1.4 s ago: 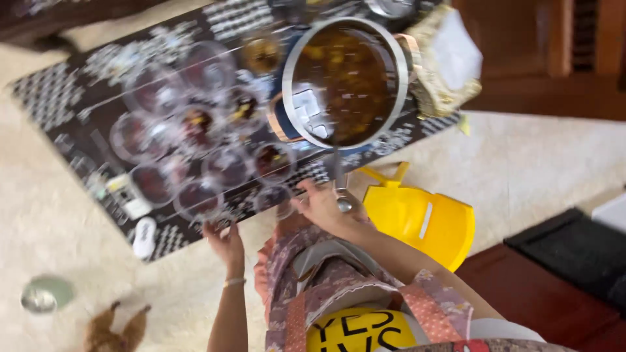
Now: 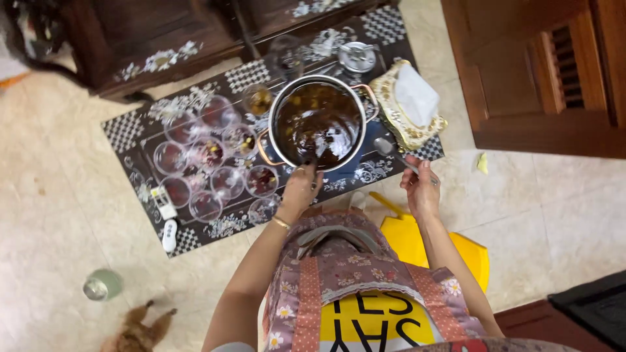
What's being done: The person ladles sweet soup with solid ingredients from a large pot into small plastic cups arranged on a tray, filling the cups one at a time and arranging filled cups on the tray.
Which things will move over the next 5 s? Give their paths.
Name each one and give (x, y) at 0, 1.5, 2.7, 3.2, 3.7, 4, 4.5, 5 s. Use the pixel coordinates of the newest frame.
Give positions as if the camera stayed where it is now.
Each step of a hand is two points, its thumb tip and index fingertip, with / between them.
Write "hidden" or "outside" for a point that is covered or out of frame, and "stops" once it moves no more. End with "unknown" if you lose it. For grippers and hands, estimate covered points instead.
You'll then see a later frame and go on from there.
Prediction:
metal ladle with dark handle: (313, 156) (294, 153) (319, 175) (314, 175) (306, 180) (305, 179) (307, 180) (299, 181)
small metal spoon: (403, 161) (370, 145) (386, 138) (358, 148) (356, 152) (345, 152) (344, 151) (340, 146)
left hand: (318, 170)/(311, 164) (290, 181)/(283, 174) (318, 198)/(311, 186) (308, 208)/(301, 195) (301, 211)/(293, 201) (301, 211)/(294, 198) (306, 212)/(298, 197) (297, 207)/(289, 196)
right hand: (429, 160)/(407, 159) (392, 149)/(386, 144) (409, 141)/(402, 135) (372, 149)/(367, 144) (375, 141)/(367, 146) (358, 146)/(352, 149) (360, 146)/(351, 146) (360, 138)/(350, 140)

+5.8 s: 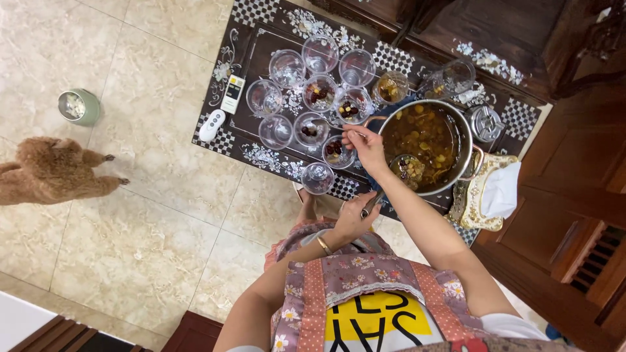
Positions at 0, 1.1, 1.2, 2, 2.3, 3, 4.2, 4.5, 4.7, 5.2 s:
metal ladle with dark handle: (386, 190) (393, 186) (394, 185) (396, 178) (395, 178) (382, 173) (373, 178) (374, 178) (374, 177) (380, 173)
small metal spoon: (335, 127) (424, 173) (429, 173) (434, 179) (423, 169) (421, 165) (354, 135) (355, 134) (356, 134) (386, 86)
left hand: (377, 206)/(374, 193) (380, 206)/(381, 190) (378, 205)/(379, 190) (380, 200)/(378, 186) (383, 205)/(383, 188) (372, 194)/(370, 178) stops
right hand: (351, 133)/(345, 127) (448, 176)/(435, 173) (448, 176)/(437, 173) (457, 184)/(446, 181) (446, 171)/(434, 169) (447, 169)/(435, 166) (376, 126)/(366, 129) (376, 127)/(366, 129) (378, 126)/(368, 129) (405, 89)/(398, 85)

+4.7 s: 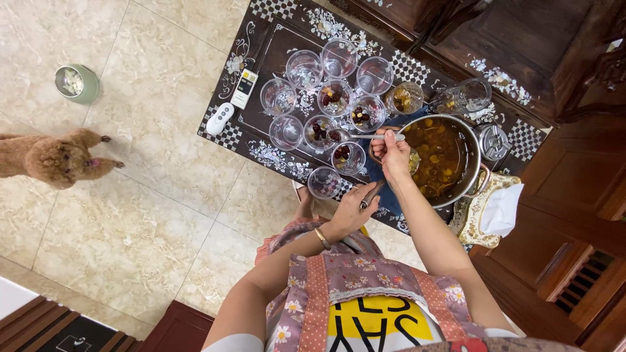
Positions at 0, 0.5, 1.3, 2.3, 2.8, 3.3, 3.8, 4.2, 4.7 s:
metal ladle with dark handle: (382, 182) (389, 178) (417, 166) (421, 205) (411, 205) (408, 204) stops
small metal spoon: (366, 136) (403, 92) (497, 200) (478, 219) (467, 218) (449, 203) (441, 210) (442, 207) (438, 205)
left hand: (377, 199)/(374, 184) (380, 197)/(376, 182) (400, 190)/(414, 175) (407, 224)/(410, 209) (391, 223)/(391, 210) (387, 223)/(384, 210) stops
right hand: (390, 130)/(378, 132) (422, 96)/(415, 91) (514, 223)/(509, 212) (496, 241)/(491, 232) (482, 230)/(476, 223) (463, 214)/(457, 209) (456, 214)/(447, 211) (451, 214)/(445, 208) (453, 211)/(445, 206)

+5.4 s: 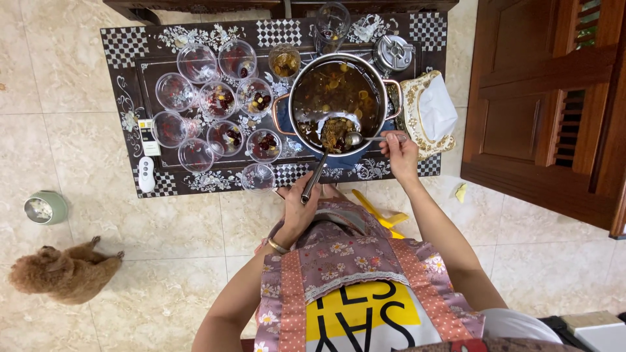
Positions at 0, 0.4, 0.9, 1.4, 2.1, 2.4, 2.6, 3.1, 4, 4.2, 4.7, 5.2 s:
metal ladle with dark handle: (325, 156) (324, 155) (325, 158) (323, 153) (323, 154) (320, 154) (316, 156) (314, 159) (311, 162) (310, 162) (312, 129) (345, 116)
small metal spoon: (376, 139) (368, 141) (380, 145) (372, 144) (373, 135) (378, 136) (385, 135) (343, 105) (226, 65) (253, 60) (397, 95) (434, 127)
left hand: (315, 185)/(309, 172) (315, 186)/(309, 173) (314, 188)/(309, 176) (315, 188)/(309, 176) (315, 191)/(311, 175) (311, 189)/(306, 174) (309, 186)/(303, 171) (310, 185)/(306, 171) (310, 188)/(306, 174) (307, 185)/(305, 171) (312, 157)/(305, 140) (345, 147)/(344, 126)
right hand: (390, 135)/(383, 137) (374, 140)/(369, 140) (397, 140)/(389, 142) (394, 143)/(385, 144) (390, 134)/(381, 136) (402, 134)/(392, 135) (409, 131)/(401, 131) (374, 96)/(363, 98) (240, 67)/(236, 60) (282, 58)/(273, 56) (429, 111)/(420, 105) (463, 144)/(454, 137)

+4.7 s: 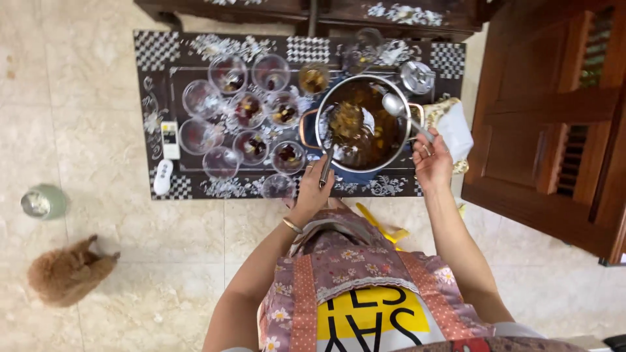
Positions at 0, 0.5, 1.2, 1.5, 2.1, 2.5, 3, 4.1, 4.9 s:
metal ladle with dark handle: (333, 147) (361, 136) (365, 162) (363, 166) (353, 174) (348, 173) (343, 172) (327, 171) (338, 160)
small metal spoon: (411, 120) (443, 152) (441, 152) (433, 154) (393, 166) (393, 164) (390, 158) (360, 94) (422, 153)
left hand: (332, 173)/(325, 156) (359, 165)/(360, 145) (358, 187)/(354, 172) (355, 191)/(349, 178) (344, 200)/(337, 189) (339, 200)/(333, 188) (335, 198)/(328, 187) (323, 188)/(317, 174) (335, 191)/(336, 167)
right hand: (441, 137)/(432, 130) (470, 169)/(461, 162) (466, 168)/(458, 161) (458, 165)/(448, 160) (409, 162)/(399, 163) (415, 162)/(405, 162) (415, 156)/(403, 157) (385, 99)/(377, 94) (450, 164)/(440, 159)

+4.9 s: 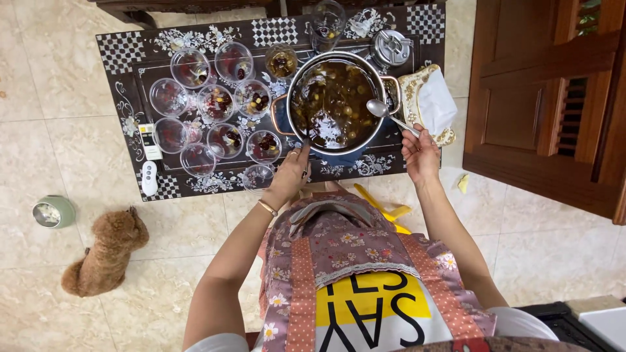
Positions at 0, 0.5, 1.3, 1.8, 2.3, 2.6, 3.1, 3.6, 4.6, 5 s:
metal ladle with dark handle: (307, 137) (321, 152) (321, 153) (322, 153) (319, 152) (319, 154) (320, 155) (321, 154) (315, 151) (314, 154)
small metal spoon: (397, 121) (400, 125) (390, 132) (372, 133) (371, 135) (367, 137) (375, 135) (373, 142) (371, 132) (331, 119)
left hand: (307, 170)/(306, 145) (317, 171)/(315, 156) (309, 175)/(308, 163) stops
right hand: (426, 130)/(417, 126) (429, 134)/(419, 130) (409, 136)/(402, 133) (396, 127)/(385, 130) (395, 129)/(384, 132) (389, 130)/(379, 134) (399, 130)/(389, 132) (398, 134)/(391, 140) (398, 130)/(388, 130) (361, 110)/(349, 113)

